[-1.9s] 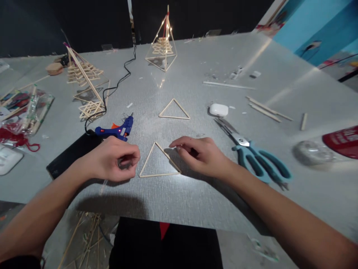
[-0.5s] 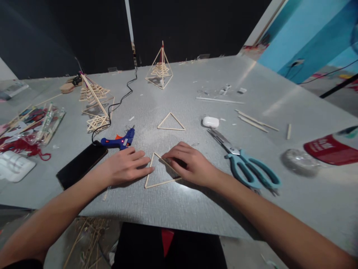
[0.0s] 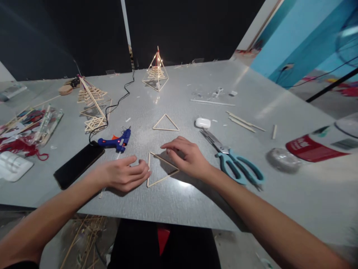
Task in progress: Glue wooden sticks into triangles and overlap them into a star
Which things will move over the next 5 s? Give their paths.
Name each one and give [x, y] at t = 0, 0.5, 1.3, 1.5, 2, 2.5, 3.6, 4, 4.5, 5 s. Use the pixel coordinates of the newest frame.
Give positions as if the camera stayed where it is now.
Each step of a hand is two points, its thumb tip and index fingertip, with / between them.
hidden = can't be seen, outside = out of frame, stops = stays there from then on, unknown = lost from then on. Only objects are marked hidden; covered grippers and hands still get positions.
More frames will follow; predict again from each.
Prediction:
larger wooden stick triangle: [159, 170] [157, 169] [158, 132] [154, 129] [163, 128] [165, 126] [163, 127] [164, 128] [158, 137] [158, 138]
left hand: [142, 177]/[150, 176] [147, 174]/[153, 175] [145, 126]/[146, 129] [140, 126]/[141, 131] [161, 148]/[159, 145] [164, 150]/[162, 154] [157, 147]/[155, 148] [159, 149]/[156, 149] [140, 128]/[140, 127] [139, 127]/[140, 129]
right hand: [169, 150]/[161, 150] [182, 137]/[174, 136] [169, 152]/[158, 148] [164, 152]/[157, 152] [165, 146]/[164, 154] [165, 147]/[163, 150] [189, 120]/[184, 127] [186, 123]/[181, 126] [179, 129]/[176, 132] [179, 129]/[176, 132]

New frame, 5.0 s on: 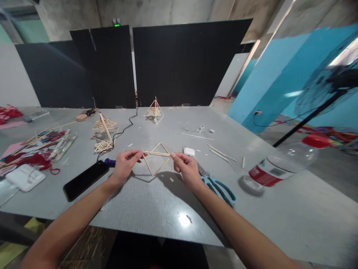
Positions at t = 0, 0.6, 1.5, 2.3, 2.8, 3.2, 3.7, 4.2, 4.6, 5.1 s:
larger wooden stick triangle: [156, 161] [156, 162] [156, 153] [158, 155] [153, 160] [96, 120] [102, 125] [107, 129] [110, 132] [115, 150]
blue hot glue gun: [112, 163] [112, 163] [112, 163] [112, 163] [112, 163] [112, 163] [114, 162] [130, 145] [164, 154] [160, 155]
left hand: [143, 151]/[143, 152] [142, 151]/[142, 151] [138, 148]/[139, 149] [145, 156]/[146, 157] [146, 163]/[148, 162] [98, 129]/[101, 128] [101, 134]/[105, 133] unknown
right hand: [171, 154]/[170, 157] [171, 154]/[169, 157] [159, 164]/[159, 168] [167, 157]/[165, 159] [163, 155]/[161, 153] [111, 173]/[114, 169] [111, 164]/[116, 157] [126, 158]/[129, 149] [164, 168]/[163, 160] [163, 165]/[168, 159]

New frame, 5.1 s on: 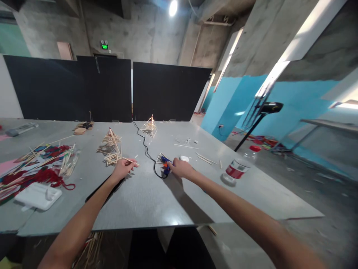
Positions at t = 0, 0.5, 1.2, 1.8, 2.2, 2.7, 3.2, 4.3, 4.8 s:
larger wooden stick triangle: [129, 161] [131, 169] [131, 170] [144, 157] [145, 162] [144, 166] [147, 167] stops
blue hot glue gun: [166, 163] [166, 159] [166, 153] [171, 166] [170, 165] [174, 169] [172, 171] stops
left hand: [137, 162]/[136, 160] [137, 167]/[135, 166] [129, 164]/[128, 165] [139, 159]/[136, 168] [144, 169]/[143, 180] [144, 175]/[146, 182] [146, 180]/[150, 178] [146, 182]/[151, 182] [146, 181]/[151, 182]

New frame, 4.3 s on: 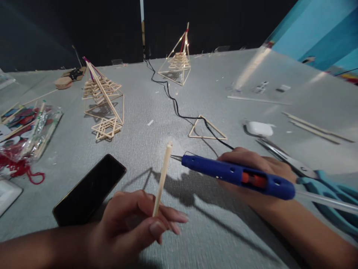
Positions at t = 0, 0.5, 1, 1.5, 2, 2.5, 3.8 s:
larger wooden stick triangle: [164, 172] [164, 172] [163, 172] [163, 170] [163, 169] [159, 167] [148, 162]
blue hot glue gun: [235, 175] [234, 174] [232, 174] [231, 174] [233, 173] [230, 171] [243, 167]
left hand: [159, 228]/[175, 230] [159, 227]/[177, 227] [159, 226]/[179, 226] [158, 224]/[176, 220] [157, 225]/[172, 224] [155, 220]/[173, 230] [134, 203]/[156, 229]
right hand: [215, 168]/[216, 165] [217, 168]/[216, 164] [215, 168]/[216, 165] [215, 167]/[216, 165] [217, 167]/[217, 164] [216, 164]/[216, 163] [230, 159]/[232, 161]

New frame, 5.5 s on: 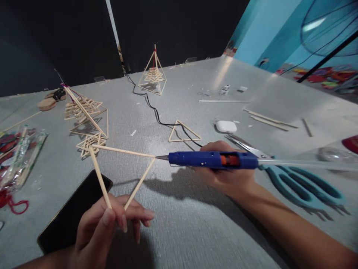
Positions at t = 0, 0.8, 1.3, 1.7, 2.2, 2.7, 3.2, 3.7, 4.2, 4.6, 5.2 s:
larger wooden stick triangle: [120, 176] [129, 184] [133, 188] [133, 187] [130, 181] [125, 177] [122, 167] [125, 167] [125, 167] [125, 169] [124, 173]
blue hot glue gun: [210, 160] [209, 167] [208, 168] [200, 170] [202, 170] [208, 164] [217, 152] [215, 159] [212, 160] [210, 166] [224, 165]
left hand: [108, 210]/[126, 234] [124, 238]/[139, 243] [130, 242]/[143, 248] [131, 237]/[146, 241] [123, 232]/[141, 237] [117, 220]/[135, 235] [113, 191]/[119, 217] [113, 184]/[113, 210] [113, 183]/[112, 211] [112, 187]/[111, 217] [110, 193]/[108, 221]
right hand: [194, 160]/[197, 159] [191, 163]/[195, 163] [189, 164]/[192, 164] [183, 168]/[186, 164] [187, 166]/[188, 163] [191, 157]/[196, 157] [195, 155]/[200, 153] [193, 158]/[198, 155] [196, 159]/[200, 157] [200, 163]/[199, 161] [202, 160]/[204, 159]

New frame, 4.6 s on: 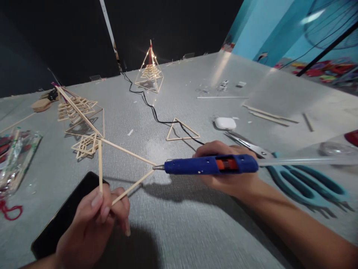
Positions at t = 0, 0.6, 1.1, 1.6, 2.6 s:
blue hot glue gun: [209, 165] [223, 164] [220, 166] [233, 164] [218, 163]
left hand: [104, 192]/[104, 224] [102, 200]/[101, 228] [100, 205]/[103, 232] [98, 201]/[98, 228] [100, 195]/[98, 225]
right hand: [198, 163]/[198, 161] [200, 159]/[203, 158] [203, 163]/[201, 161] [204, 163]/[205, 158] [202, 161]/[202, 158]

